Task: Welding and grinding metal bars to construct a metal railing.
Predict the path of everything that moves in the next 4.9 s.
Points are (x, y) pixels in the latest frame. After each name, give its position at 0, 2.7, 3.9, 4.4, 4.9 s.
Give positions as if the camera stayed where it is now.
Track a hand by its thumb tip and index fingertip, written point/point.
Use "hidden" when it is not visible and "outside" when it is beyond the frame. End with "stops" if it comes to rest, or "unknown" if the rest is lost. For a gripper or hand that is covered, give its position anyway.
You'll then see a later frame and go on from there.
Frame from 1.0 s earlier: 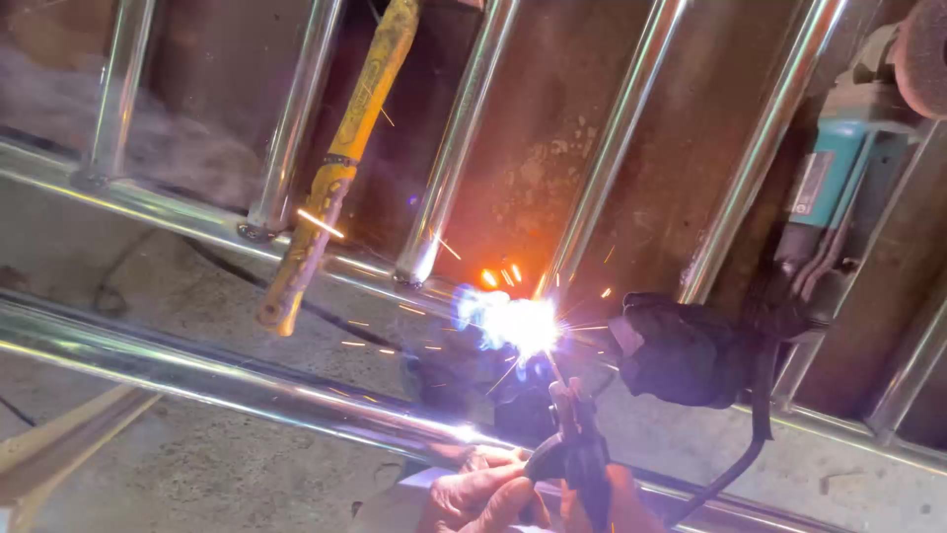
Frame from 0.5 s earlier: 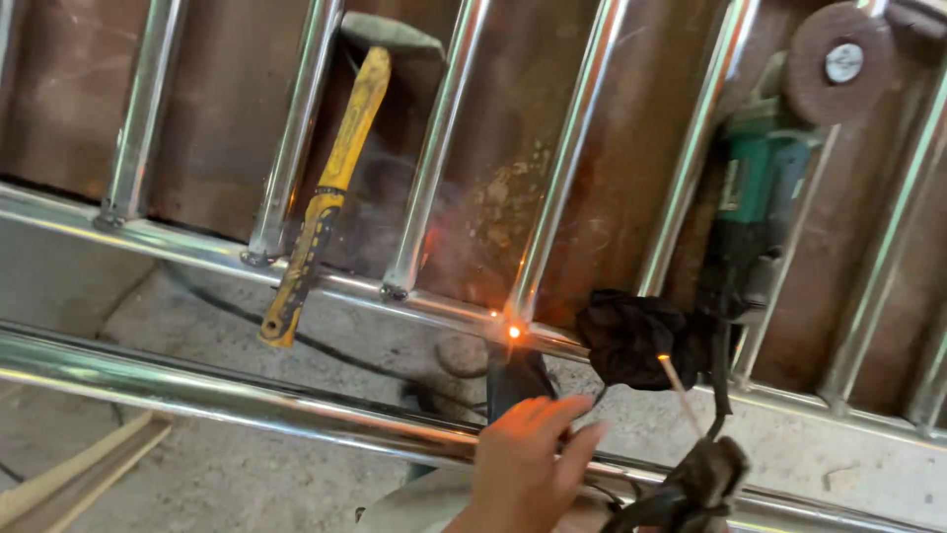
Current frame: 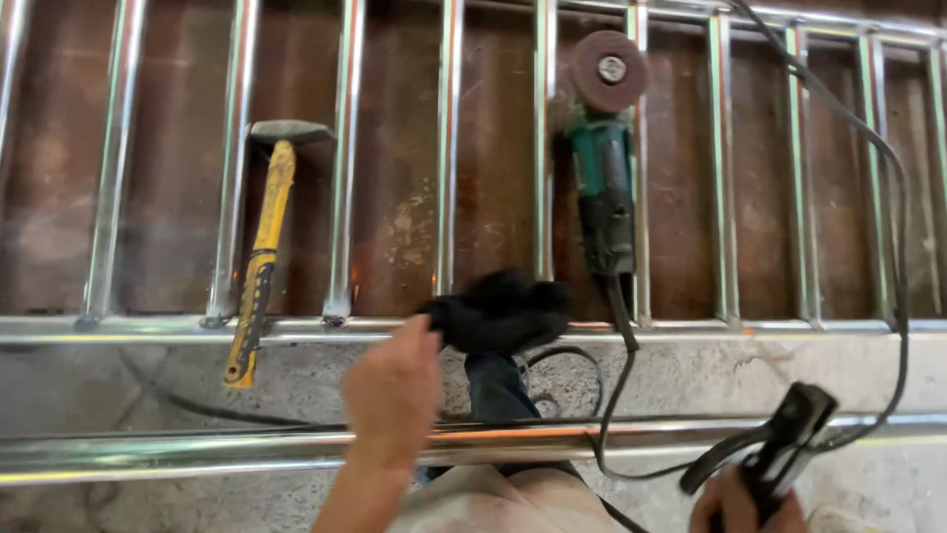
teal angle grinder: (604, 163) (604, 163) (633, 191) (798, 246) (687, 217)
black welding electrode holder: (784, 444) hidden hidden outside outside
black cloth: (500, 312) (464, 262) stops
yellow-handled hammer: (266, 244) (266, 244) (201, 217) hidden hidden
right hand: (729, 478)/(717, 508) (587, 208)/(607, 190) (612, 206)/(630, 181) (713, 277)/(792, 188) unknown

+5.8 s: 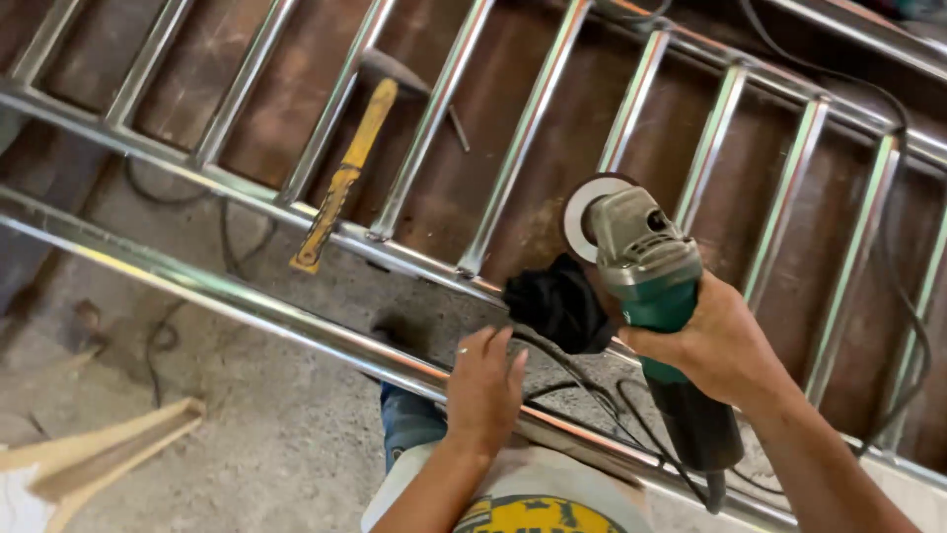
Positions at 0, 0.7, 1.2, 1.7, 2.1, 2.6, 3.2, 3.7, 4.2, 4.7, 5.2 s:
teal angle grinder: (661, 303) (523, 341) (519, 338) (519, 337) (515, 331) (514, 336) (496, 329) (493, 330) (498, 331) (488, 341) (509, 322)
left hand: (524, 355)/(508, 329) (490, 377)/(509, 382) (496, 358)/(510, 353) (498, 358)/(510, 357) (494, 354)/(513, 365) (493, 352)/(514, 344) (511, 330)/(510, 340) (502, 332)/(503, 351) (502, 328)/(508, 345) (499, 350)/(509, 346) (514, 336)/(518, 329)
right hand: (625, 343)/(637, 294) (518, 383)/(537, 333) (510, 377)/(529, 338) (508, 375)/(528, 338) (505, 376)/(533, 340) (518, 374)/(531, 327) (501, 354)/(514, 333) (502, 360)/(514, 328) (512, 363)/(525, 325) (500, 381)/(517, 342) (517, 367)/(518, 320)

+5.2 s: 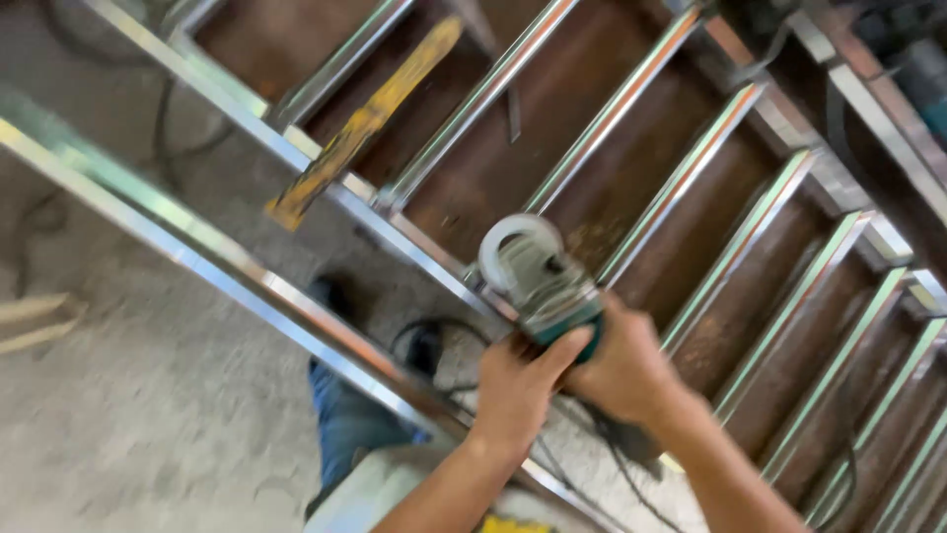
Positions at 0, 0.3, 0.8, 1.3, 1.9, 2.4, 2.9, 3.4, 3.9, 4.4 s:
left hand: (576, 342)/(568, 331) (596, 329)/(573, 321) (588, 327)/(567, 321) (587, 331)/(567, 328) (590, 327)/(569, 324) (589, 324)/(569, 329) (585, 321)/(568, 333) (578, 312)/(575, 335) (581, 313)/(577, 339) (589, 324)/(574, 334)
right hand: (554, 370)/(566, 320) (568, 337)/(569, 312) (554, 348)/(566, 310) (558, 346)/(568, 309) (554, 349)/(570, 311) (553, 362)/(572, 315) (554, 366)/(572, 319) (562, 359)/(585, 331) (563, 337)/(582, 334) (556, 353)/(571, 318)

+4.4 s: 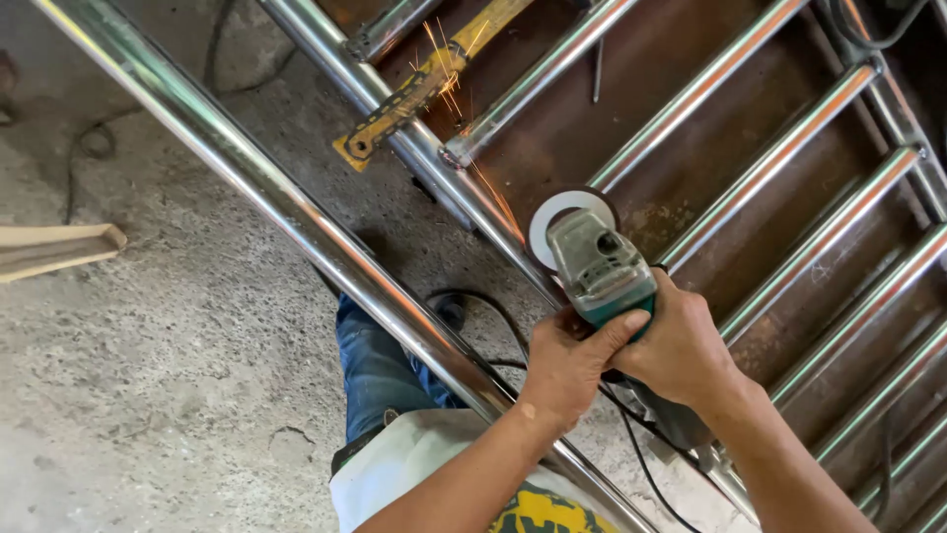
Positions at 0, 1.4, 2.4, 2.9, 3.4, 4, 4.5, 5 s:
teal angle grinder: (617, 302) (595, 288) (624, 390) (622, 390) (624, 392) (628, 399) (627, 396) (647, 378)
left hand: (653, 302)/(629, 313) (627, 296)/(601, 294) (613, 350)/(630, 401) (621, 353)/(625, 406) (618, 358)/(622, 415) (620, 363)/(625, 417) (618, 362)/(628, 412) (610, 346)/(644, 381)
right hand: (609, 330)/(625, 298) (596, 313)/(604, 276) (634, 372)/(614, 395) (645, 376)/(627, 406) (644, 378)/(631, 406) (653, 386)/(639, 421) (648, 387)/(632, 416) (640, 381)/(667, 398)

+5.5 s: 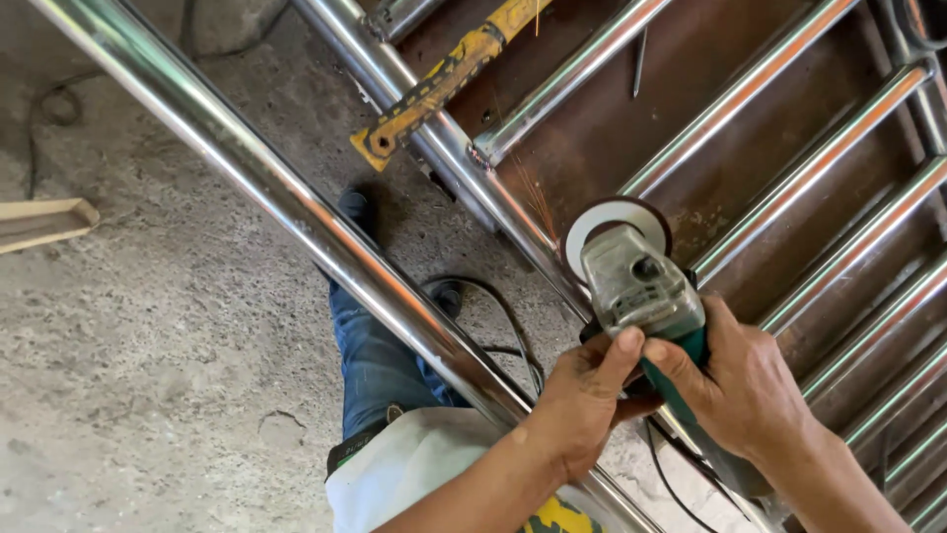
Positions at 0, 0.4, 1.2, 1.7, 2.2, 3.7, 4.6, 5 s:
teal angle grinder: (666, 341) (661, 327) (654, 317) (653, 312) (649, 312) (662, 310) (703, 312) (693, 278)
left hand: (630, 332)/(658, 344) (625, 322)/(656, 327) (620, 312)/(648, 324) (620, 317)/(650, 322) (616, 322)/(644, 327) (619, 294)/(651, 330) (660, 307)/(698, 309) (696, 325)/(696, 304)
right hand: (651, 350)/(681, 337) (642, 338)/(676, 317) (638, 325)/(667, 306) (637, 331)/(667, 305) (635, 335)/(662, 291) (648, 293)/(688, 334) (694, 323)/(723, 310) (698, 329)/(699, 248)

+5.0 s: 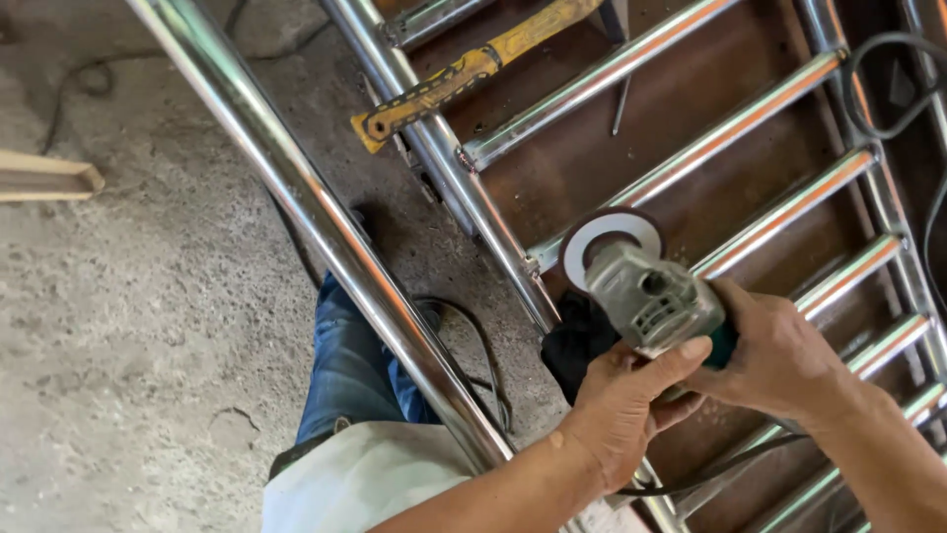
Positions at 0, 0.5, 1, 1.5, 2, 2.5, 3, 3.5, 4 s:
teal angle grinder: (684, 318) (649, 306) (651, 306) (648, 301) (641, 302) (640, 299) (647, 299) (650, 310) (665, 337)
left hand: (689, 351)/(685, 342) (680, 343)/(659, 329) (683, 342)/(663, 328) (681, 339)/(661, 325) (676, 334)/(655, 323) (673, 333)/(653, 324) (676, 333)/(659, 326) (679, 340)/(655, 337) (673, 345)/(648, 389)
right hand: (679, 375)/(690, 296) (666, 349)/(663, 277) (667, 352)/(664, 281) (671, 349)/(667, 282) (669, 351)/(662, 274) (666, 348)/(660, 273) (661, 348)/(666, 288) (659, 351)/(666, 291) (643, 356)/(674, 337)

